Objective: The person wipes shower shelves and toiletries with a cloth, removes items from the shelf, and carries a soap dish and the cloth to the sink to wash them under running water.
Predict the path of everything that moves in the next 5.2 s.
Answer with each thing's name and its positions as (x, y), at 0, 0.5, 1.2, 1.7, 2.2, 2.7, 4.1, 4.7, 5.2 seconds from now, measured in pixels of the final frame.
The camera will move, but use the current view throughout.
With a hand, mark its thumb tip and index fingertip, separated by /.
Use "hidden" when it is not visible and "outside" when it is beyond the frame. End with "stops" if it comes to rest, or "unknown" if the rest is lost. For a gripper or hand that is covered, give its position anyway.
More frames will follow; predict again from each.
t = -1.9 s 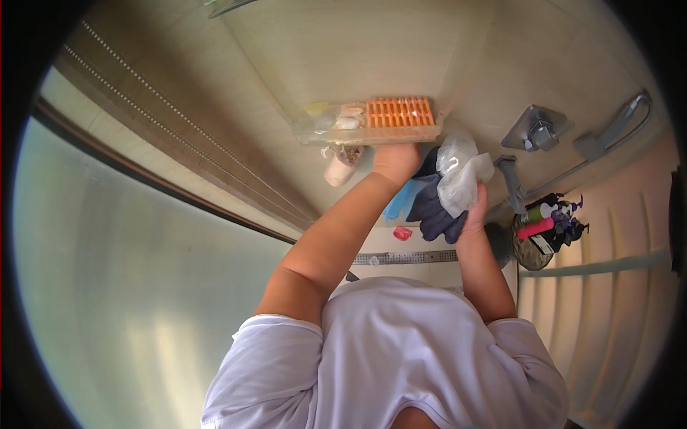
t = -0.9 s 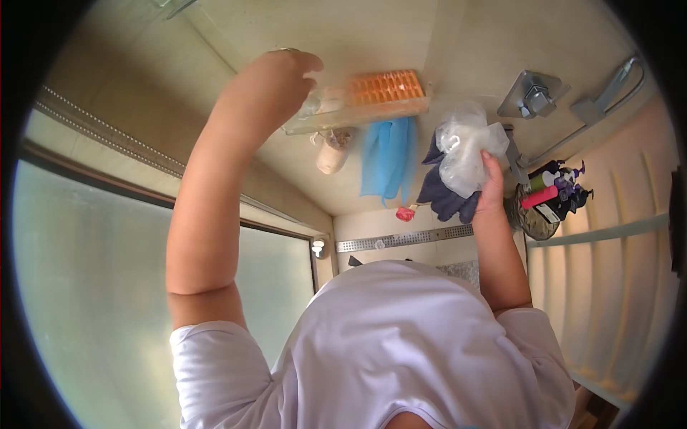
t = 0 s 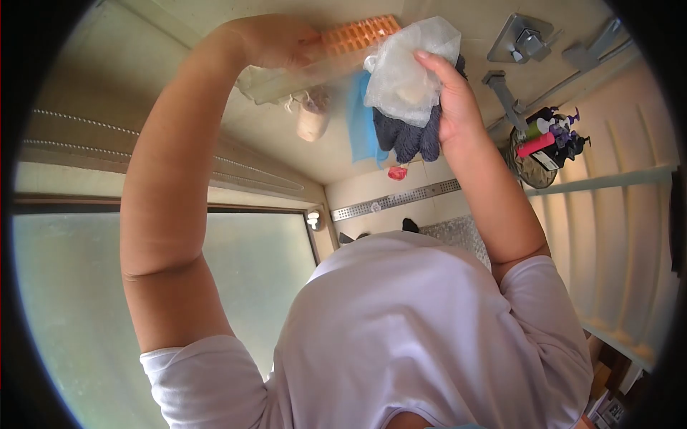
dark gray cloth: (409, 133) (404, 134) (449, 130) (434, 130) (433, 132) (432, 131) (442, 136) (434, 136) (444, 150)
white mesh soap pouch: (410, 73) (409, 71) (439, 68) (430, 77) (427, 77) (425, 74) (431, 76) (424, 79) (448, 84)
peach soap scrap: (305, 49) (305, 49) (305, 49) (305, 48) (315, 46) (300, 3) hidden hidden hidden
yellow soap sliver: (263, 62) (263, 62) (263, 62) hidden hidden hidden (265, 66) (277, 62) hidden
left hand: (305, 70)/(320, 43) (304, 44)/(310, 39) (408, 120)/(409, 120) (288, 51)/(281, 43) (314, 47)/(306, 50) (289, 1)/outside (254, 56)/(257, 64) (271, 71)/(275, 69) (249, 142)/(250, 148)
right hand: (422, 52)/(403, 48) (420, 53)/(400, 51) (450, 55)/(433, 52) (441, 64)/(421, 59) (435, 66)/(416, 55) (434, 64)/(416, 55) (439, 68)/(425, 54) (433, 70)/(424, 56) (463, 77)/(449, 69)

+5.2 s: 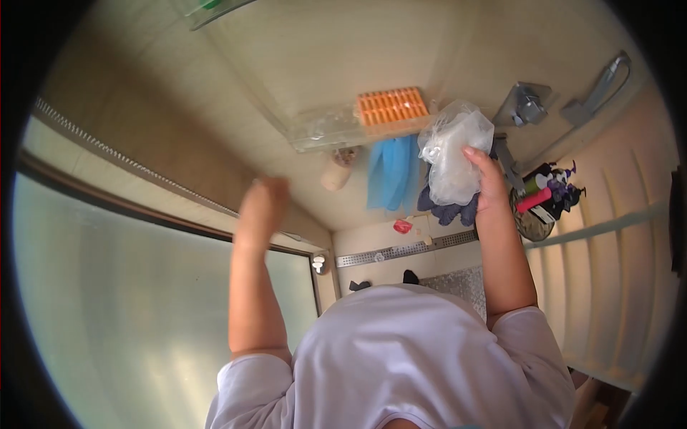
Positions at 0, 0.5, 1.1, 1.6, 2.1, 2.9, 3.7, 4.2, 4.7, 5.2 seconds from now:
orange slatted soap dish: (392, 106) (392, 106) (402, 108) (382, 88) (337, 105) (330, 116) (337, 90) (328, 107) (323, 113) (336, 103)
dark gray cloth: (449, 208) (486, 204) (461, 205) (451, 198) (463, 199) (451, 165) (478, 103) (470, 105) (467, 99) (464, 98)
white mesh soap pouch: (456, 152) (511, 156) (466, 153) (454, 143) (471, 147) (474, 117) (431, 96) (426, 103) stops
left hand: (285, 185)/(283, 189) (439, 188)/(451, 177) (388, 136)/(411, 102) (354, 107)/(391, 63) (313, 133)/(333, 92) (314, 136)/(342, 106) (327, 67)/(341, 61) (320, 76)/(306, 73) (315, 91)/(304, 86) (326, 84)/(326, 75)
right hand: (469, 147)/(458, 138) (524, 156)/(510, 145) (479, 147)/(466, 135) (465, 139)/(452, 125) (484, 146)/(469, 134) (483, 110)/(473, 104) (428, 92)/(439, 81) (424, 97)/(431, 88) (422, 100)/(434, 83) (416, 106)/(429, 84)

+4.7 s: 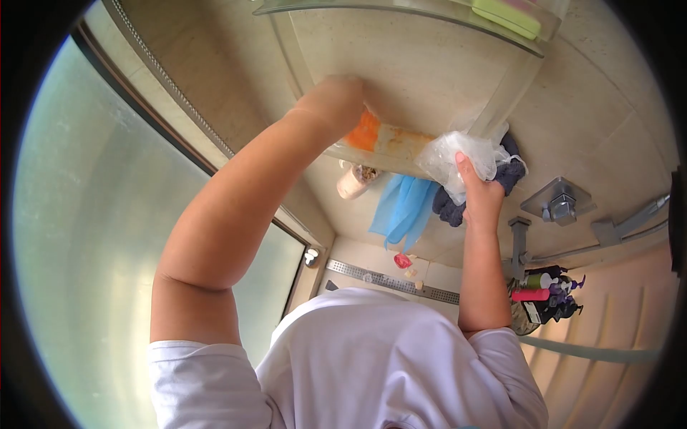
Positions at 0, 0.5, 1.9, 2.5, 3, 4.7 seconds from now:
orange slatted soap dish: (361, 130) (378, 125) (408, 137) (361, 128) hidden (341, 129)
dark gray cloth: (499, 175) (498, 173) (498, 178) (464, 210) (484, 223) (398, 115)
white mesh soap pouch: (457, 160) (456, 160) (455, 161) (467, 170) (500, 176) hidden
left hand: (362, 107)/(356, 98) (372, 105)/(378, 96) (405, 136)/(399, 116) (360, 121)/(354, 97) (388, 136)/(398, 98) outside
right hand: (456, 157)/(476, 146) (448, 160)/(472, 145) (453, 156)/(476, 144) (469, 169)/(500, 156) (500, 186)/(524, 181) (354, 133)/(380, 117)

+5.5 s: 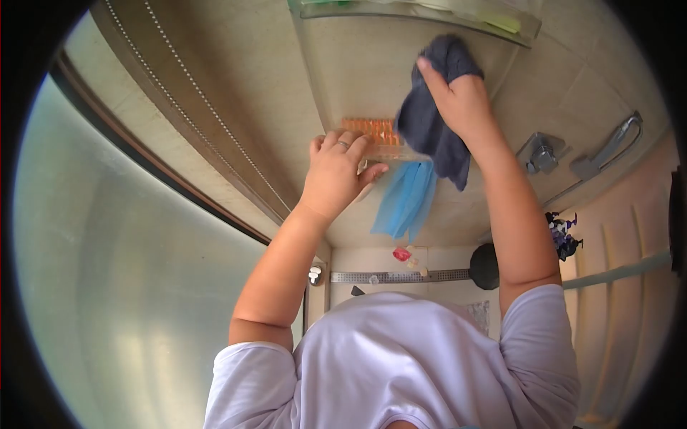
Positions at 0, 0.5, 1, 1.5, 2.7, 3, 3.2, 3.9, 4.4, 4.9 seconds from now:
orange slatted soap dish: (371, 132) (371, 132) (371, 132) (371, 132) (371, 132) (371, 132) (371, 132) (350, 142) (374, 96) (312, 169)
dark gray cloth: (438, 112) (395, 142) (400, 148) (407, 148) (410, 130) (416, 135) (419, 136) (389, 134) (408, 76) (387, 86)
left hand: (379, 164)/(368, 143) (381, 163)/(373, 139) (373, 163)/(372, 144) (377, 161)/(370, 150) (384, 168)/(369, 159) (385, 173)/(368, 156) (382, 172)/(367, 155) (381, 175)/(371, 149) (375, 153)/(345, 122) (302, 171)/(309, 161)
right hand: (417, 64)/(424, 50) (421, 142)/(429, 136) (419, 145)/(411, 134) (422, 142)/(416, 130) (414, 139)/(406, 123) (423, 146)/(408, 129) (429, 139)/(422, 125) (374, 152)/(374, 124) (408, 91)/(403, 63) (392, 73)/(377, 48)

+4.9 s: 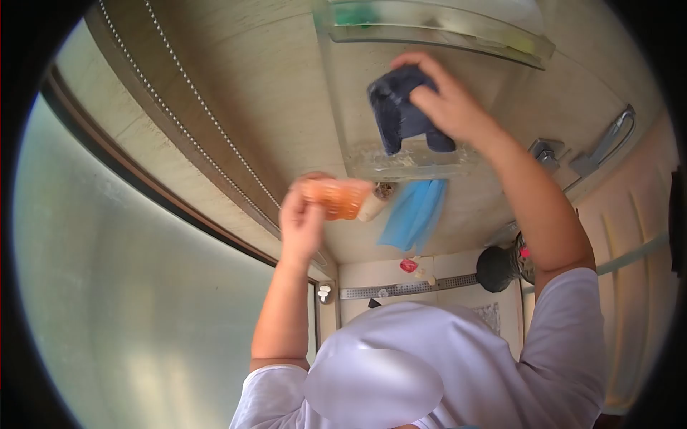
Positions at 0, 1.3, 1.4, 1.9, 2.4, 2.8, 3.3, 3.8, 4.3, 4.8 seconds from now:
orange slatted soap dish: (337, 198) (386, 186) (394, 187) (391, 189) (389, 189) (394, 190) (396, 188) (391, 192) (375, 199) (384, 193)
dark gray cloth: (405, 108) (435, 158) (442, 158) (397, 149) (415, 160) (392, 164) (412, 158) (413, 160) (383, 177) (476, 166)
left hand: (322, 198)/(328, 188) (375, 196)/(376, 192) (379, 195)/(380, 191) (379, 197)/(379, 193) (380, 194)/(379, 189) (379, 195)/(379, 192) (385, 194)/(385, 190) (380, 196)/(382, 189) (366, 201)/(371, 193) (369, 196)/(373, 189)
right hand: (409, 95)/(392, 69) (446, 156)/(437, 163) (459, 152)/(449, 156) (430, 162)/(407, 150) (444, 165)/(427, 163) (413, 168)/(396, 163) (438, 162)/(412, 154) (437, 148)/(430, 146) (393, 184)/(376, 156) (479, 168)/(489, 148)

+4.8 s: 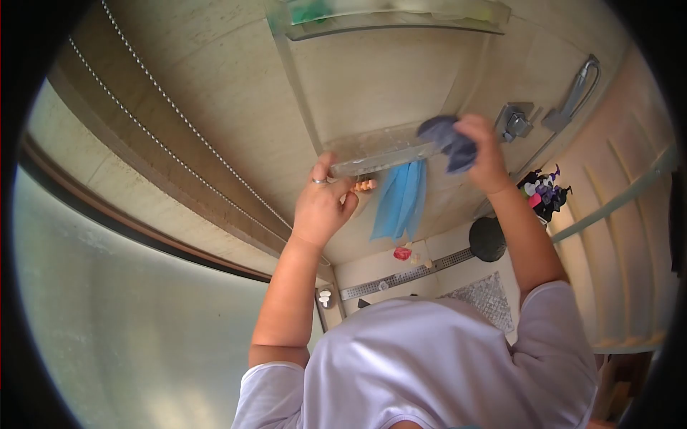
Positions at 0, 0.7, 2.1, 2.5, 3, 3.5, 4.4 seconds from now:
orange slatted soap dish: (363, 186) (367, 188) (351, 223) (434, 279) (524, 319) (559, 357) (605, 383)
dark gray cloth: (450, 142) (413, 190) (400, 211) (479, 298) (534, 350) (547, 393) (583, 423)
left hand: (349, 193)/(351, 185) (351, 195)/(357, 183) (333, 228)/(338, 219) (421, 280)/(428, 272) (524, 313)/(529, 311) (563, 350)/(564, 352) (609, 378)/(607, 380)
right hand: (453, 142)/(460, 121) (439, 164)/(429, 159) (409, 217)/(402, 198) (479, 300)/(473, 283) (537, 347)/(535, 340) (551, 389)/(552, 386) (584, 424)/(585, 424)

